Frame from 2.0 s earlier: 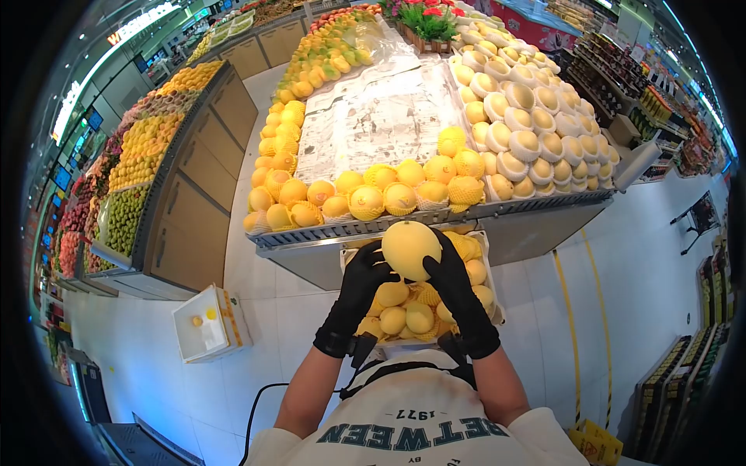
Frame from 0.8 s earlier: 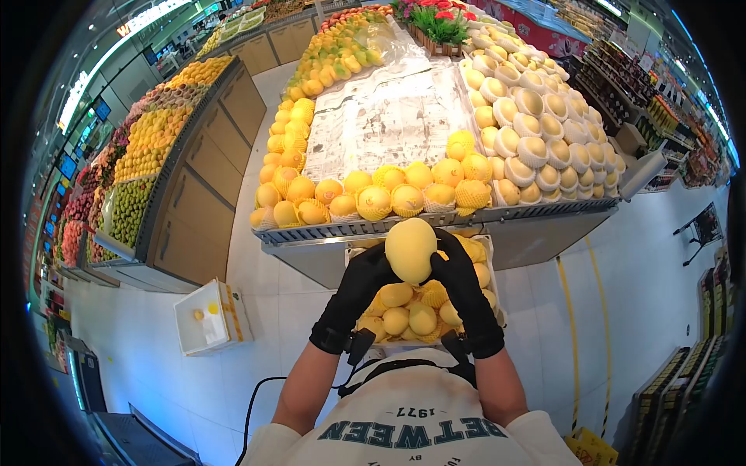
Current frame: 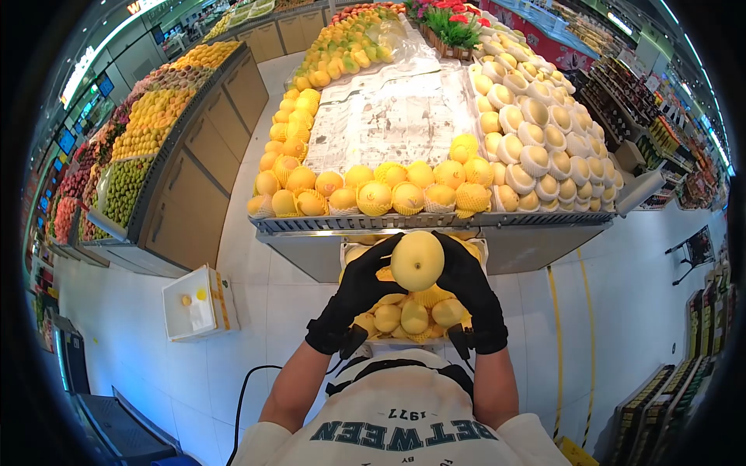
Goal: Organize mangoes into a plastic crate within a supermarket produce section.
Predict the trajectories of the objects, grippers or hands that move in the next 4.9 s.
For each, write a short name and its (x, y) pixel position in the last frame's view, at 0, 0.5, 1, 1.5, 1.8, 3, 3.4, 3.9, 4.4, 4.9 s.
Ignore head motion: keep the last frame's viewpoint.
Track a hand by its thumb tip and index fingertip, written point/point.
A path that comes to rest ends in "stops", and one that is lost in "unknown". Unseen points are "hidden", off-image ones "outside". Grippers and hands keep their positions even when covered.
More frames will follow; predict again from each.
large pale yellow mango: (417, 260) (423, 265) (414, 259) (409, 258) (409, 257) (505, 293) (516, 294) (517, 292) (494, 281) (449, 280)
yellow foam net sleeve: hidden hidden hidden hidden hidden hidden (450, 255) (459, 251) (424, 252) (406, 261)
left hand: (410, 289)/(400, 238) (412, 294)/(407, 241) (401, 261)/(405, 239) (384, 238)/(414, 256) (393, 247)/(409, 254) (420, 267)/(421, 262) (435, 260)/(431, 253) (442, 254)/(443, 256) (415, 260)/(410, 250) (395, 259)/(402, 242)
right hand: (429, 276)/(432, 234) (435, 279)/(437, 240) (439, 260)/(430, 244) (432, 248)/(428, 260) (434, 254)/(426, 256) (521, 291)/(505, 280) (528, 295)/(521, 283) (526, 290)/(519, 280) (502, 284)/(495, 270) (459, 281)/(451, 265)

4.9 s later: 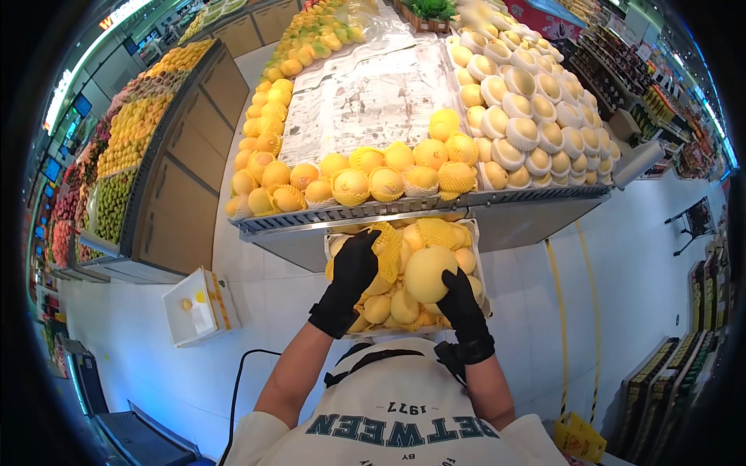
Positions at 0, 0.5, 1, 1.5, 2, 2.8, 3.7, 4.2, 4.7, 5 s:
large pale yellow mango: (430, 274) (429, 268) (428, 266) (427, 253) (434, 249) (425, 248) (387, 247) (393, 257) (398, 253) (401, 251)
yellow foam net sleeve: (385, 254) (390, 252) (399, 251) (405, 248) (416, 248) (410, 249) (385, 261) (394, 266) (397, 261) (402, 259)
left hand: (372, 253)/(378, 235) (390, 257)/(382, 242) (404, 267)/(405, 245) (401, 267)/(406, 237) (399, 257)/(393, 238) (387, 252)/(387, 236) (405, 278)/(389, 236) (394, 283)/(396, 252) (365, 253)/(388, 249) (407, 285)/(401, 259)
right hand: (440, 275)/(433, 256) (438, 272)/(433, 257) (441, 269)/(431, 254) (414, 270)/(437, 237) (441, 265)/(435, 241) (423, 265)/(432, 238) (412, 276)/(414, 261) (418, 260)/(422, 243) (420, 254)/(425, 243) (431, 237)/(432, 234)

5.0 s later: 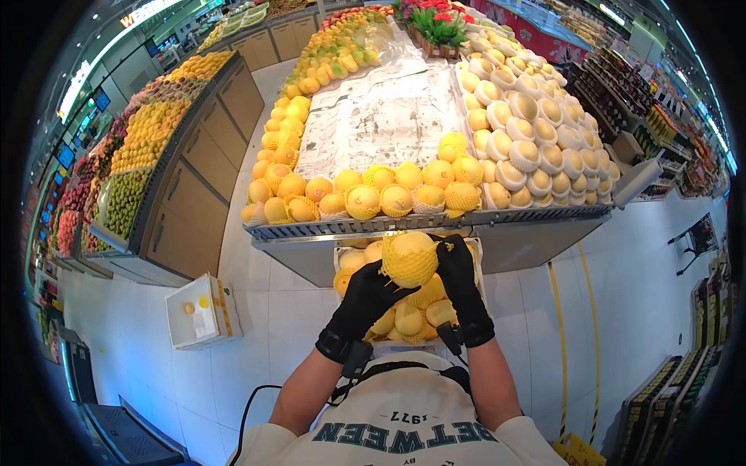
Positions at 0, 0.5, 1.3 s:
left hand: (414, 287)/(409, 264) (396, 271)/(400, 254) (398, 274)/(385, 238)
right hand: (437, 246)/(438, 244) (422, 254)/(428, 231) (430, 260)/(435, 228)

